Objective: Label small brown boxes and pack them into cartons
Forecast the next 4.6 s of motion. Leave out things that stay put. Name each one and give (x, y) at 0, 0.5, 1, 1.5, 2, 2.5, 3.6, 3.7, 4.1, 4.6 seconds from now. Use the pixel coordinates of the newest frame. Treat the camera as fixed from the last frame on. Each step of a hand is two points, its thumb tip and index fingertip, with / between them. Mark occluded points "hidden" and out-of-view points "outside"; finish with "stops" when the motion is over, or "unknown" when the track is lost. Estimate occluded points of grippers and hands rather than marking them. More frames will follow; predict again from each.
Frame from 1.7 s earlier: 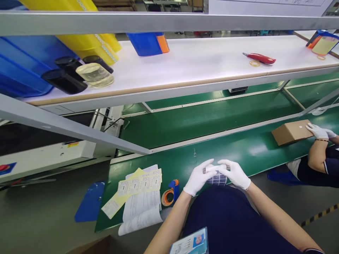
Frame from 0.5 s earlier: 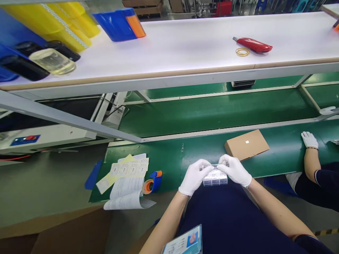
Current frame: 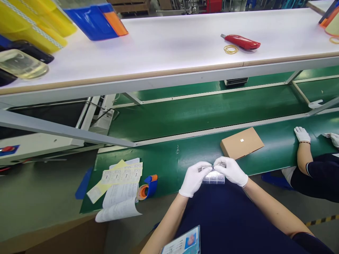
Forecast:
silver label sheet: (214, 176) (209, 170) (210, 168) (209, 165) (210, 166) (210, 168) (190, 163) (187, 160) (186, 155) (184, 157)
small brown box: (242, 143) (240, 144) (227, 147) (222, 144) stops
small barcode sticker: hidden hidden hidden hidden hidden (214, 146) (226, 146) (224, 146) stops
left hand: (211, 168)/(212, 167) (207, 164)/(207, 165) (207, 160)/(208, 161) (205, 158)/(206, 158) (205, 160)/(206, 160) (206, 161)/(209, 162) (185, 153)/(186, 153) (181, 151)/(183, 150) (184, 153)/(182, 151) (183, 156)/(177, 154)
right hand: (215, 167)/(214, 168) (233, 146)/(232, 142) (239, 145)/(248, 138) (224, 152)/(222, 150) (218, 157)/(215, 158) (217, 160)/(215, 148) (230, 144)/(229, 137) (228, 145)/(227, 137) (227, 144)/(225, 138) (226, 144)/(224, 138)

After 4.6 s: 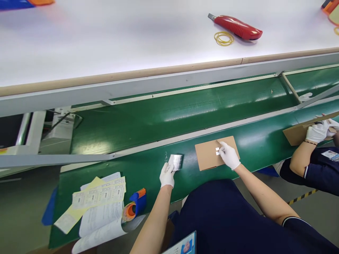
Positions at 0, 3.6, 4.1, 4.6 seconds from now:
small barcode sticker: (218, 153) (206, 148) stops
right hand: (222, 151)/(219, 143) (217, 144)/(226, 131) stops

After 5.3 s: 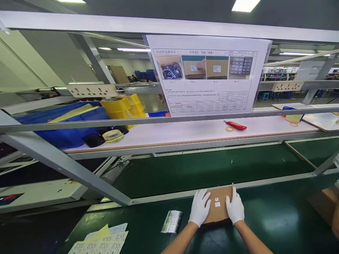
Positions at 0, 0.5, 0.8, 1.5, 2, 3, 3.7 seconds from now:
small brown box: (324, 203) (324, 203) (324, 203) (324, 203) (324, 203) (324, 203) (287, 199)
right hand: (230, 196)/(234, 187) (230, 196)/(234, 186) (230, 196)/(234, 186) (230, 198)/(236, 185) (230, 198)/(237, 185) (230, 198)/(236, 184) (290, 190)/(286, 191)

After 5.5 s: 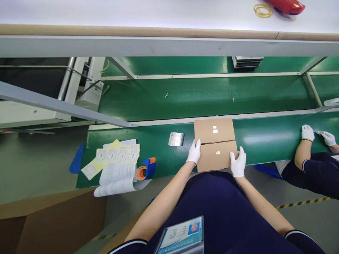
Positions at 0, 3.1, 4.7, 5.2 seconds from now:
small brown box: (214, 131) outside hidden hidden
small brown box: (217, 156) outside hidden hidden
small barcode sticker: (215, 131) outside hidden hidden
left hand: (199, 141)/(200, 137) outside (145, 219)/(155, 213) (167, 148)/(162, 144)
right hand: (233, 152)/(241, 146) outside (180, 221)/(184, 215) (216, 185)/(217, 181)

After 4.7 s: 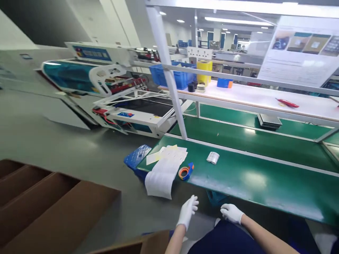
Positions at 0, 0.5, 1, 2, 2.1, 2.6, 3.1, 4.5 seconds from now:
silver label sheet: (213, 157) (213, 157) (219, 159) (239, 163) (240, 163) (242, 165) (237, 166) hidden
small barcode sticker: hidden hidden hidden hidden hidden hidden (245, 153) (238, 154)
left hand: (196, 194)/(197, 199) (212, 157)/(207, 155) unknown
right hand: (219, 208)/(220, 209) (247, 199)/(245, 202) (242, 174)/(241, 177) (246, 153)/(245, 150) (247, 154)/(249, 149) (249, 155)/(250, 151) (247, 155)/(248, 149) (240, 158)/(243, 154)

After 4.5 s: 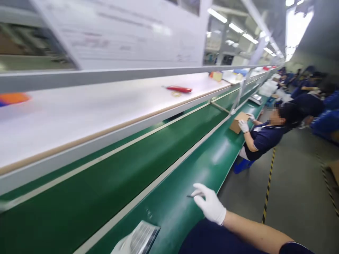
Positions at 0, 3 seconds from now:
right hand: (196, 198)/(194, 187) (201, 188)/(194, 179)

